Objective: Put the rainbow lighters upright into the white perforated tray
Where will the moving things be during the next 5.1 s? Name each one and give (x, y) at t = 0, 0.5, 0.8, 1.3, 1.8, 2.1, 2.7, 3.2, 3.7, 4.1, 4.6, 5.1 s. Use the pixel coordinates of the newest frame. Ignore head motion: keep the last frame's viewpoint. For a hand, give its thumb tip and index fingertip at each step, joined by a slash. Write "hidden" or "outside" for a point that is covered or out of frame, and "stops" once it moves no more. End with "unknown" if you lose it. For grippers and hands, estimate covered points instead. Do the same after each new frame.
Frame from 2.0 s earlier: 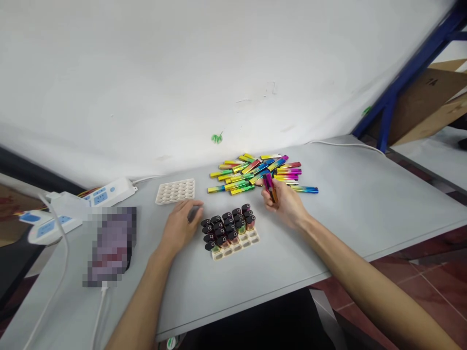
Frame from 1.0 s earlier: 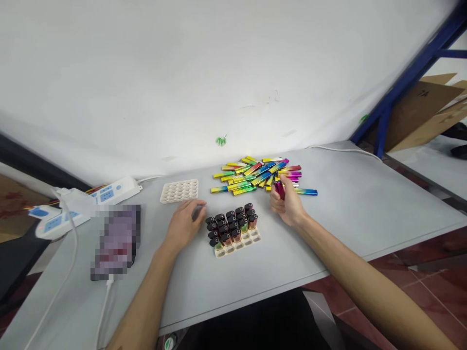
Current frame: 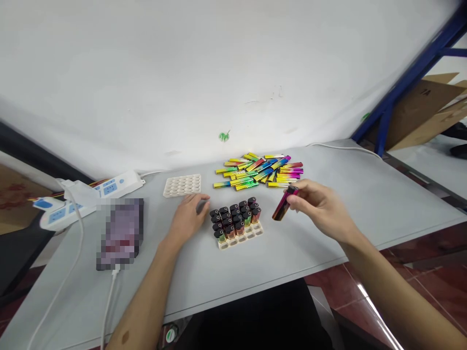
magenta-orange rainbow lighter: (285, 203) (251, 225) (247, 225) stops
blue-yellow rainbow lighter: (308, 188) (308, 188) (308, 188) (309, 187) (283, 179) (280, 187) (282, 190) (283, 190) (274, 193) (266, 215) (260, 221) (259, 221)
right hand: (286, 199)/(286, 196) (254, 230)/(252, 221) (280, 199)/(281, 198) (311, 189)/(312, 188) (285, 164)/(281, 185) (279, 172)/(279, 193) (279, 177)/(283, 196) (280, 178)/(283, 196) (269, 186)/(271, 192) (268, 216)/(270, 207) (259, 224)/(264, 219) (267, 199)/(275, 200)

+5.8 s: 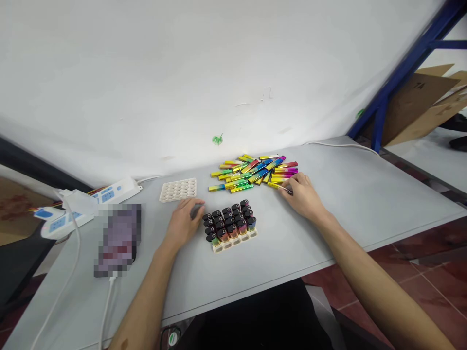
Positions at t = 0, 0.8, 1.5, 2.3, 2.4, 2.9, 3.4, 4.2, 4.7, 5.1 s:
gold-silver rainbow lighter: (280, 188) (288, 187) (296, 186) (287, 189) (282, 195) (215, 246) (209, 247) (215, 246) stops
green-gold rainbow lighter: hidden hidden hidden hidden hidden (239, 189) (239, 189) (240, 187) (253, 179) (261, 186)
right hand: (281, 189)/(282, 186) (284, 177)/(283, 183) (295, 172)/(299, 192) (288, 175)/(280, 190) (280, 190)/(280, 196) (222, 254)/(222, 241) (212, 252)/(219, 246) (244, 189)/(243, 184) (251, 174)/(255, 180) (259, 173)/(262, 192)

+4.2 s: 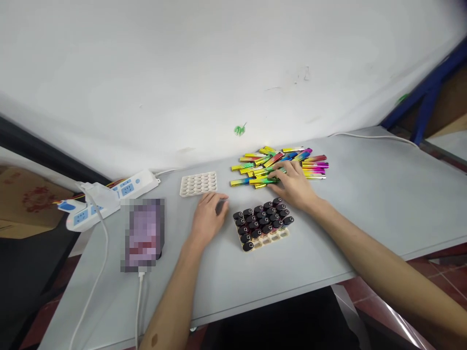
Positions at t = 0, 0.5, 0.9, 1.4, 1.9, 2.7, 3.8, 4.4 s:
green-gold rainbow lighter: (265, 182) (285, 175) (292, 182) (291, 181) (290, 180) (305, 180) (256, 240) (256, 240)
right hand: (269, 184)/(268, 179) (284, 169)/(286, 175) (290, 168)/(294, 189) (290, 165)/(293, 188) (291, 164)/(288, 187) (318, 181)/(321, 166) (281, 182)/(279, 182) (279, 189)/(278, 180)

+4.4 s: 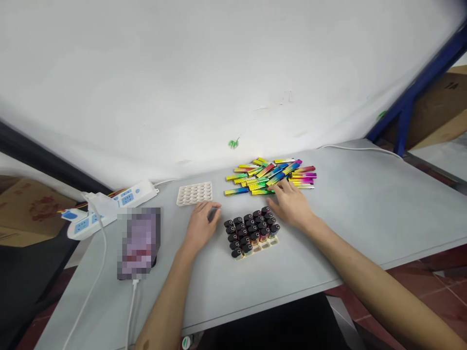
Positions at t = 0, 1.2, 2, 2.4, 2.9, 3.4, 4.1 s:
green-gold rainbow lighter: (263, 192) (278, 184) (285, 191) (285, 191) (283, 191) (276, 191) (275, 192)
right hand: (270, 199)/(270, 190) (274, 185)/(280, 186) (282, 179)/(288, 199) (283, 177)/(287, 199) (282, 177)/(280, 199) (270, 187)/(275, 192) (269, 188)/(271, 191)

